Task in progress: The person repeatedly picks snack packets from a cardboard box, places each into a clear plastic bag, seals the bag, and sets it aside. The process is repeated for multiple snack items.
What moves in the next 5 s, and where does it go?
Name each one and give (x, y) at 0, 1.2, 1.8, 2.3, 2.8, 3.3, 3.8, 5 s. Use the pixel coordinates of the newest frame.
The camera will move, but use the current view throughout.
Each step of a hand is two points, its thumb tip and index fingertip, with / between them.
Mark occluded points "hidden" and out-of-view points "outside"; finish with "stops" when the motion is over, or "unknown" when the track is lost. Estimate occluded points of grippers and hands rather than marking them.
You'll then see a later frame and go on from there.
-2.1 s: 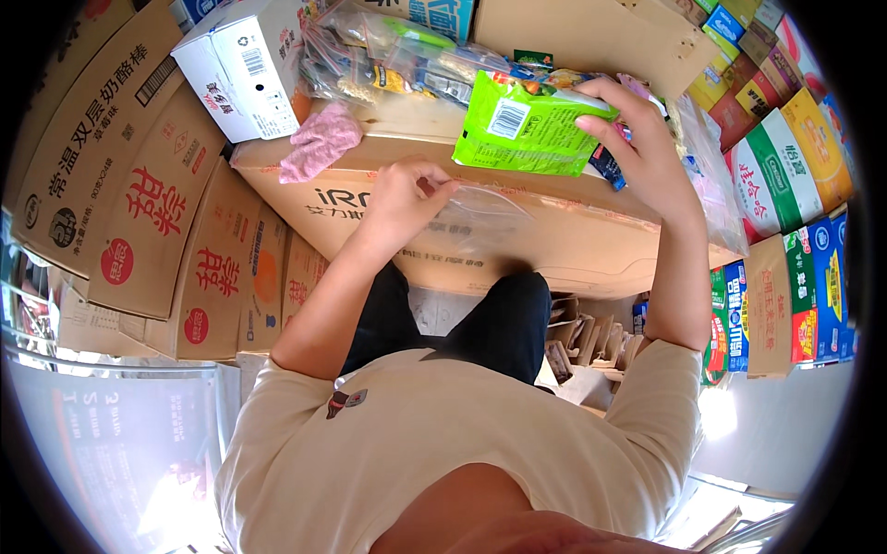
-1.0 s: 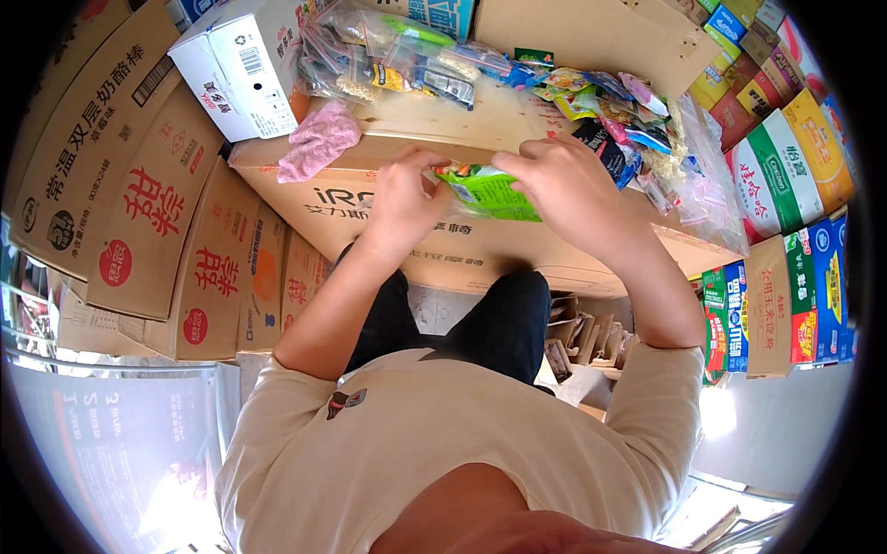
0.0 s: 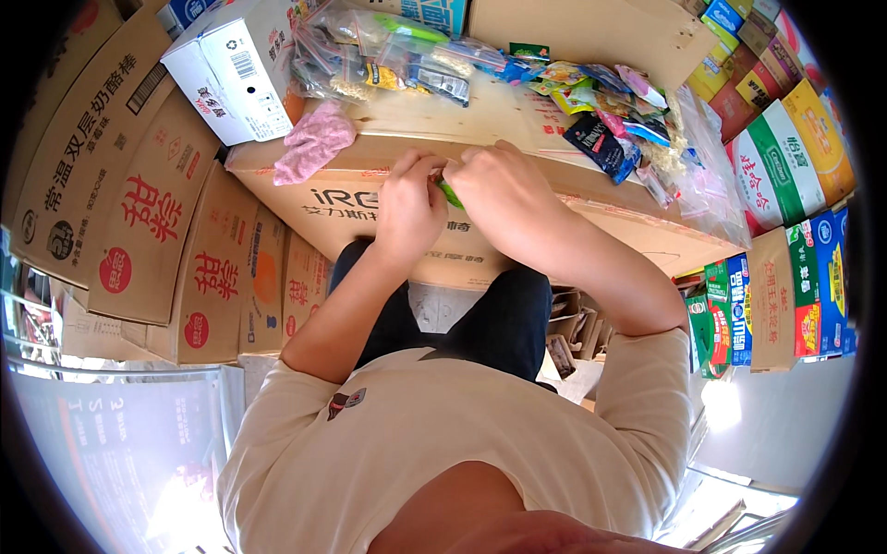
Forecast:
green snack packet: (452, 194) (467, 163) (485, 149) (485, 156) (488, 166) (472, 202) (470, 212) (469, 166)
clear zip bag: (455, 219) (428, 165) (442, 138) (446, 143) (441, 153) (445, 215) (437, 223) (468, 183)
left hand: (425, 184)/(441, 165) (421, 152)/(424, 105) (431, 184)/(437, 168) (441, 186)/(450, 178) (473, 214)/(478, 199) (442, 161)/(436, 162) (453, 162)/(446, 165) (399, 132)/(398, 138)
right hand: (473, 192)/(472, 191) (490, 149)/(489, 141) (535, 157)/(526, 145) (529, 165)/(528, 158) (529, 163)/(533, 163) (504, 180)/(506, 173) (481, 191)/(483, 184) (541, 161)/(542, 159)

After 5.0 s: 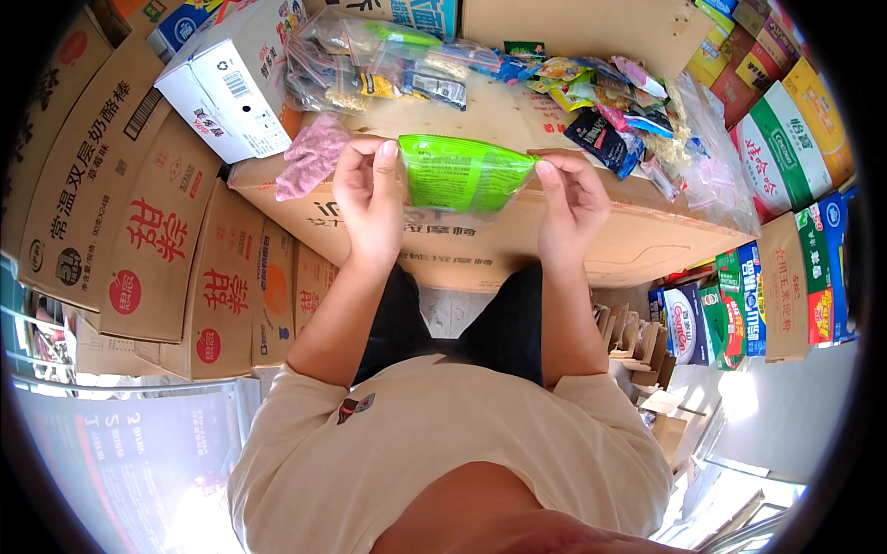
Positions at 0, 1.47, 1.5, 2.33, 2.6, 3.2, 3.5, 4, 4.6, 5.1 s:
green snack packet: (464, 173) (479, 209) (470, 215) (464, 220) (459, 221) (467, 226) (463, 223) (466, 226) (459, 225) (462, 214)
clear zip bag: (464, 191) (478, 201) (473, 204) (464, 209) (462, 209) (467, 215) (464, 213) (466, 216) (460, 214) (463, 205)
left hand: (391, 144)/(391, 149) (476, 171)/(468, 160) (476, 172)/(466, 161) (467, 181)/(459, 174) (469, 178)/(461, 172) (467, 183)/(461, 181) (467, 185)/(459, 186) (455, 186)/(446, 185) (452, 188)/(443, 186) (444, 187)/(430, 188)
right hand: (539, 163)/(540, 161) (503, 152)/(502, 151) (502, 154)/(502, 152) (481, 168)/(479, 167) (486, 169)/(483, 168) (482, 174)/(483, 174) (485, 173)/(484, 174) (479, 177)/(480, 177) (484, 173)/(485, 172) (495, 168)/(494, 168)

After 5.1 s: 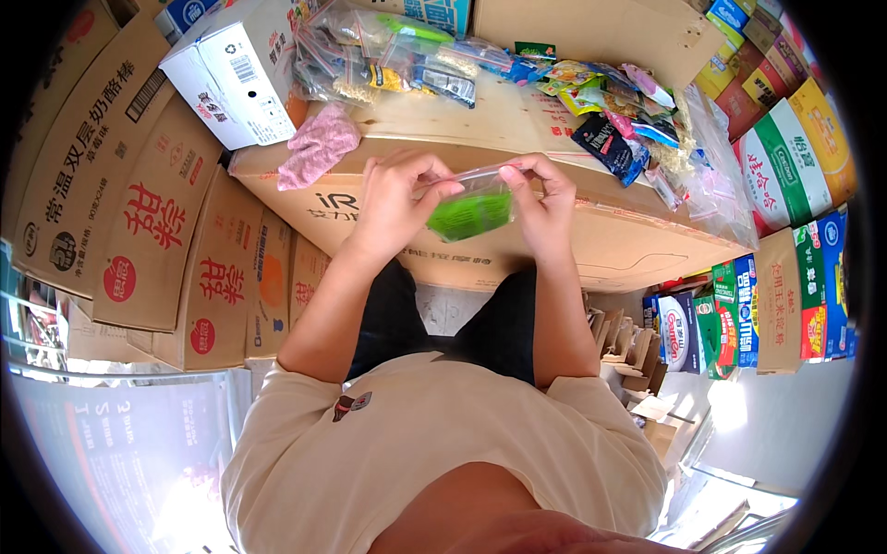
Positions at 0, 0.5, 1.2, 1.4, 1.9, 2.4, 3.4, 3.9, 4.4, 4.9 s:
green snack packet: (470, 213) (477, 213) (478, 216) (472, 217) (468, 225) (465, 227) (465, 218) (481, 219) (470, 98) (437, 32)
clear zip bag: (471, 204) (476, 202) (478, 205) (474, 206) (469, 215) (467, 218) (466, 209) (480, 208) (464, 81) (432, 37)
left hand: (452, 184)/(439, 185) (440, 190)/(431, 186) (449, 193)/(438, 190) (441, 193)/(432, 190) (447, 196)/(436, 196) (458, 197)/(449, 196) (445, 199)/(436, 192) (463, 186)/(457, 181) (444, 16)/(448, 19) (412, 98)/(403, 73)
right hand: (505, 168)/(504, 168) (517, 166)/(516, 166) (511, 170)/(509, 170) (505, 173)/(503, 172) (490, 180)/(490, 180) (483, 185)/(484, 185) (500, 174)/(498, 173) (508, 175)/(506, 174) (582, 187)/(579, 185) (649, 193)/(653, 191)

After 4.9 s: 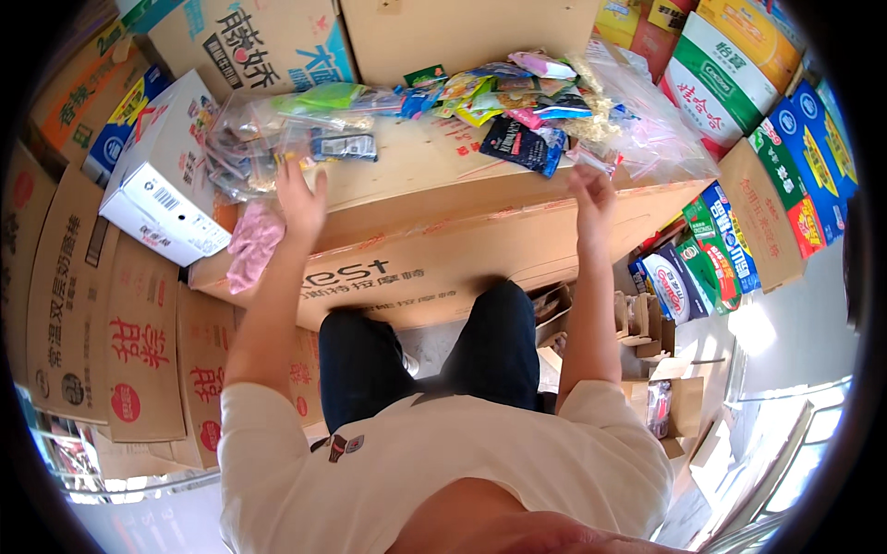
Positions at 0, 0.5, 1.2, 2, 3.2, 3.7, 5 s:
clear zip bag: hidden hidden (646, 121) (438, 145) (399, 183) (381, 211) (349, 203)
blue snack packet: (417, 98) (417, 98) (417, 98) (417, 98) (417, 98) (417, 98) (416, 25)
left hand: (318, 172)/(302, 152) (339, 209)/(329, 192) (340, 209)/(333, 196) (382, 186)/(370, 178) (398, 234)/(395, 214) (349, 228)/(352, 219) (305, 225)/(313, 202)
right hand: (572, 175)/(576, 170) (638, 133)/(651, 118) (665, 95)/(670, 93) (459, 159)/(464, 141) (412, 186)/(421, 183) (399, 186)/(404, 185) (456, 23)/(458, 11)

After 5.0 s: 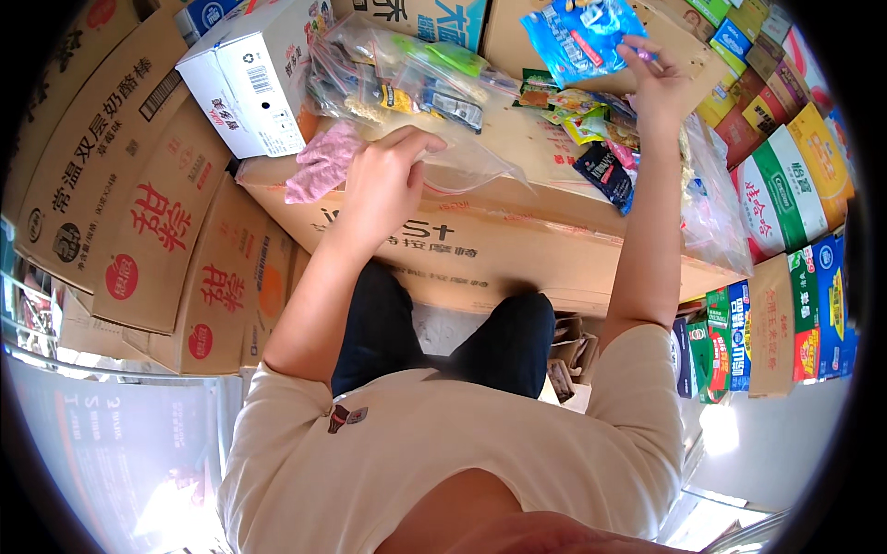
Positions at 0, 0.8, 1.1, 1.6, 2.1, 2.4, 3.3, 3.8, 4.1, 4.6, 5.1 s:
clear zip bag: (468, 161) (490, 203) (489, 201) (490, 192) (509, 181) (504, 188) (508, 149) (497, 152) (491, 160) (481, 163) (488, 172)
blue snack packet: (585, 36) (532, 128) (523, 147) (508, 168) (506, 118) (499, 122) (499, 106) (499, 169) (484, 176) (471, 177) (483, 186)
left hand: (414, 162)/(435, 144) (466, 181)/(476, 156) (463, 181)/(472, 151) (462, 170)/(469, 137) (472, 147)/(472, 129) (465, 152)/(465, 134) (464, 159)/(466, 111) (460, 126)/(470, 98) (459, 118)/(458, 112) (488, 134)/(489, 112) (510, 135)/(506, 126)
right hand: (618, 52)/(623, 44) (583, 125)/(585, 121) (577, 141)/(574, 138) (547, 165)/(551, 163) (559, 149)/(561, 137) (553, 157)/(550, 159) (577, 122)/(575, 122) (562, 101)/(558, 105) (554, 113)/(551, 116) (527, 134)/(527, 131) (527, 135)/(530, 135)

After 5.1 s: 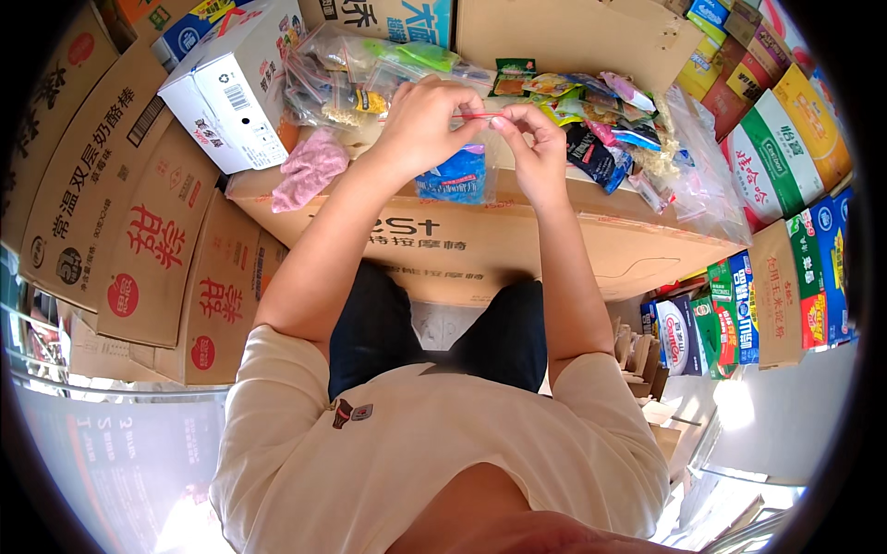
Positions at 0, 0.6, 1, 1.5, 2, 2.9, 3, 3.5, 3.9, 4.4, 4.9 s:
clear zip bag: (460, 162) (466, 173) (464, 178) (473, 188) (475, 191) (472, 192) (472, 199) (468, 203) (467, 213) (474, 198) (404, 25)
blue snack packet: (452, 175) (461, 186) (460, 188) (468, 201) (471, 202) (471, 206) (472, 209) (467, 212) (465, 221) (475, 209) (414, 31)
left hand: (478, 123)/(473, 114) (479, 128)/(472, 120) (471, 136)/(464, 131) (463, 150)/(448, 148) (455, 170)/(436, 165) (433, 177)/(421, 169) (442, 177)/(431, 169) (457, 173)/(450, 172) (467, 177)/(459, 178) (466, 178)/(449, 176) (363, 16)/(363, 19)
right hand: (496, 121)/(499, 121) (498, 126)/(500, 124) (493, 131)/(496, 131) (493, 143)/(498, 141) (499, 152)/(503, 150) (507, 156)/(509, 155) (500, 159)/(502, 157) (482, 166)/(485, 165) (478, 171)/(481, 170) (504, 166)/(502, 163) (607, 196)/(603, 192)

